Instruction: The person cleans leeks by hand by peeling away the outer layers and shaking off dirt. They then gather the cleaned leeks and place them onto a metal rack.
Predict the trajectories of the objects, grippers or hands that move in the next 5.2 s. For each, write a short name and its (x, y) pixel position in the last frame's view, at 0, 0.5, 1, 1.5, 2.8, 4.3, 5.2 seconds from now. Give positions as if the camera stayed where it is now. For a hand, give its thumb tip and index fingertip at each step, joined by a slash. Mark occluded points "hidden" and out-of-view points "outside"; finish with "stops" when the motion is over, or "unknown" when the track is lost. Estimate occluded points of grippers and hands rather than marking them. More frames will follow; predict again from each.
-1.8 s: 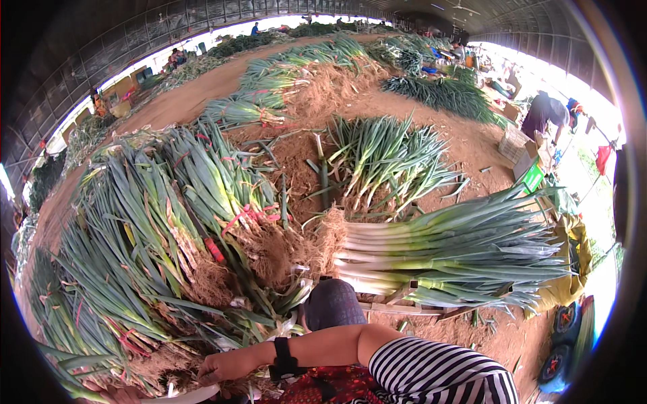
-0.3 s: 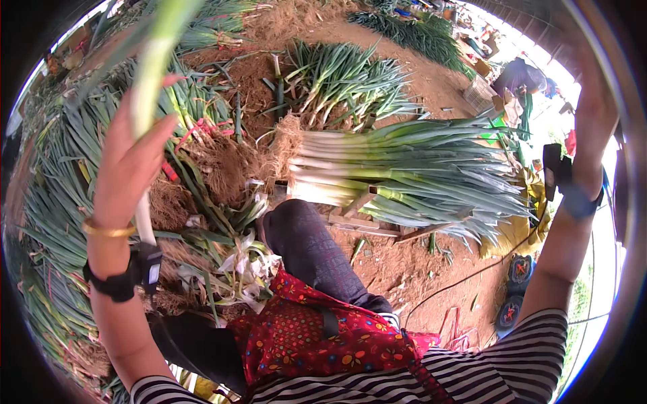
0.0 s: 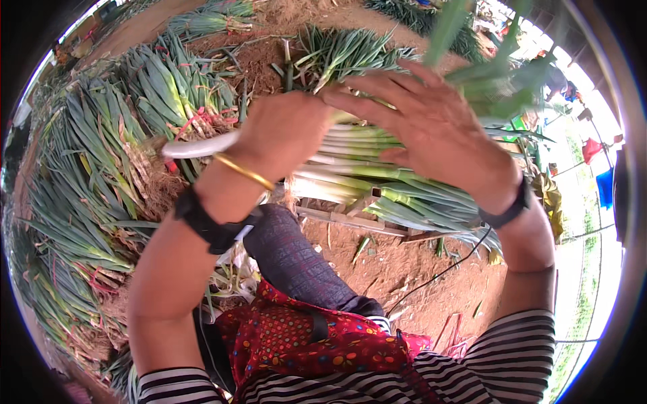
peeled leek with long white stalk: (339, 113) (369, 149) hidden hidden hidden (380, 150) (380, 150)
peeled leek with thick white stalk: hidden hidden hidden (212, 388) (110, 205) (378, 170) (378, 170)
left hand: (315, 116)/(322, 109) (299, 185)/(297, 149) (90, 351)/(89, 349) (203, 356)/(206, 356) (232, 361)/(193, 330) (327, 192)/(324, 176) (346, 182)/(339, 169)
right hand: (383, 144)/(345, 92) (424, 166)/(416, 141) (376, 143)/(366, 131) (300, 139)/(293, 132) (75, 143)/(24, 176) (444, 190)/(435, 161) (423, 207)/(420, 173)

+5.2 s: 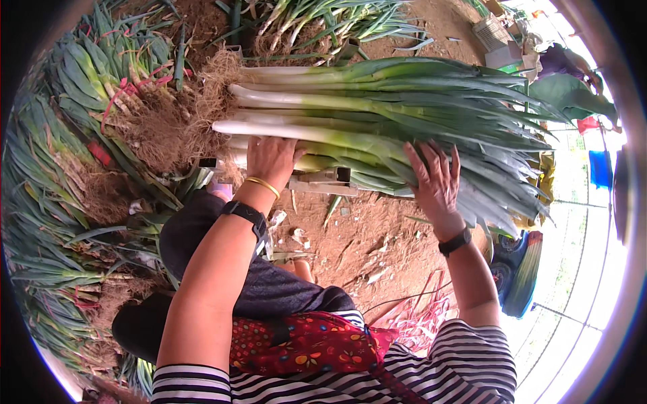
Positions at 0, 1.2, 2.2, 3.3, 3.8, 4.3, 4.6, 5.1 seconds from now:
left hand: (306, 147)/(296, 129) (267, 169)/(262, 144) (253, 164)/(249, 148) (245, 169)/(249, 136) (199, 198)/(193, 174) (189, 209)/(187, 199) stops
right hand: (410, 179)/(411, 141) (397, 183)/(380, 164) (494, 183)/(494, 160) (461, 193)/(472, 172) (421, 233)/(432, 220) (317, 252)/(313, 239) (318, 258)/(312, 246) (318, 262)/(311, 249)

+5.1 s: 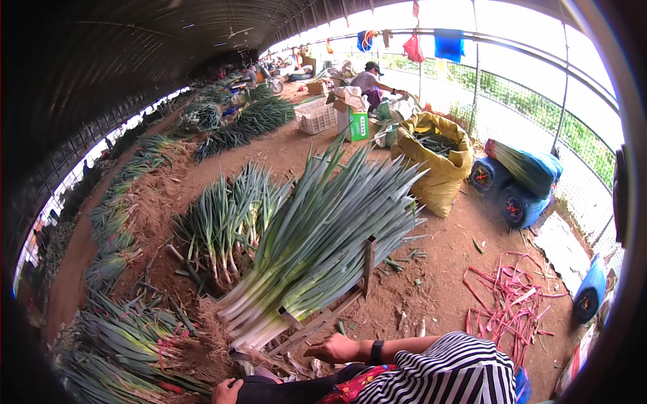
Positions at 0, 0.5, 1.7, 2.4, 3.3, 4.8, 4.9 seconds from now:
right hand: (317, 357)/(307, 354) (319, 357)/(308, 354) (319, 360)/(308, 356) (318, 361)/(308, 358) (317, 363)/(308, 359) (297, 345)/(288, 345) (283, 342)/(276, 343)

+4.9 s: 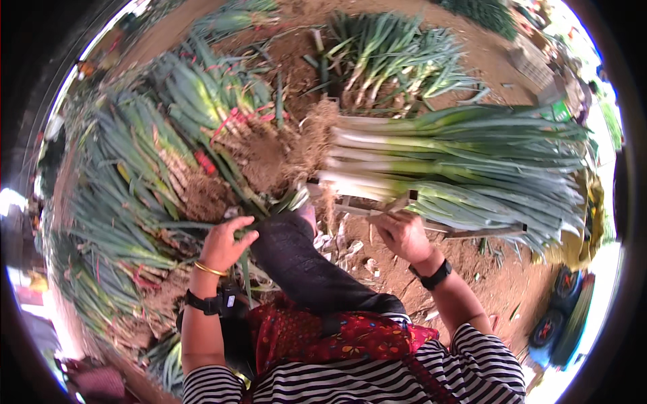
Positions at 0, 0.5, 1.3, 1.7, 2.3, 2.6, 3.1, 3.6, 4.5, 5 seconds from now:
unpeeled leek with muddy roots: hidden hidden hidden hidden (156, 258) (156, 258) (156, 258) (161, 246) (145, 274) (197, 241)
left hand: (256, 234)/(250, 220) (218, 258)/(213, 249) (250, 198)/(249, 183) (348, 179)/(351, 173) (328, 165)/(325, 153) (167, 227)/(165, 220) (132, 293)/(131, 286) (130, 291)/(134, 284) (145, 272)/(144, 261) outside/(181, 369)
right hand: (381, 226)/(374, 220) (356, 145)/(352, 136) (409, 182)/(403, 168) (407, 187)/(400, 176) (419, 184)/(406, 173) (329, 164)/(316, 158) (145, 234)/(148, 232) (181, 258)/(180, 245) (174, 287)/(155, 271) (184, 271)/(175, 251)

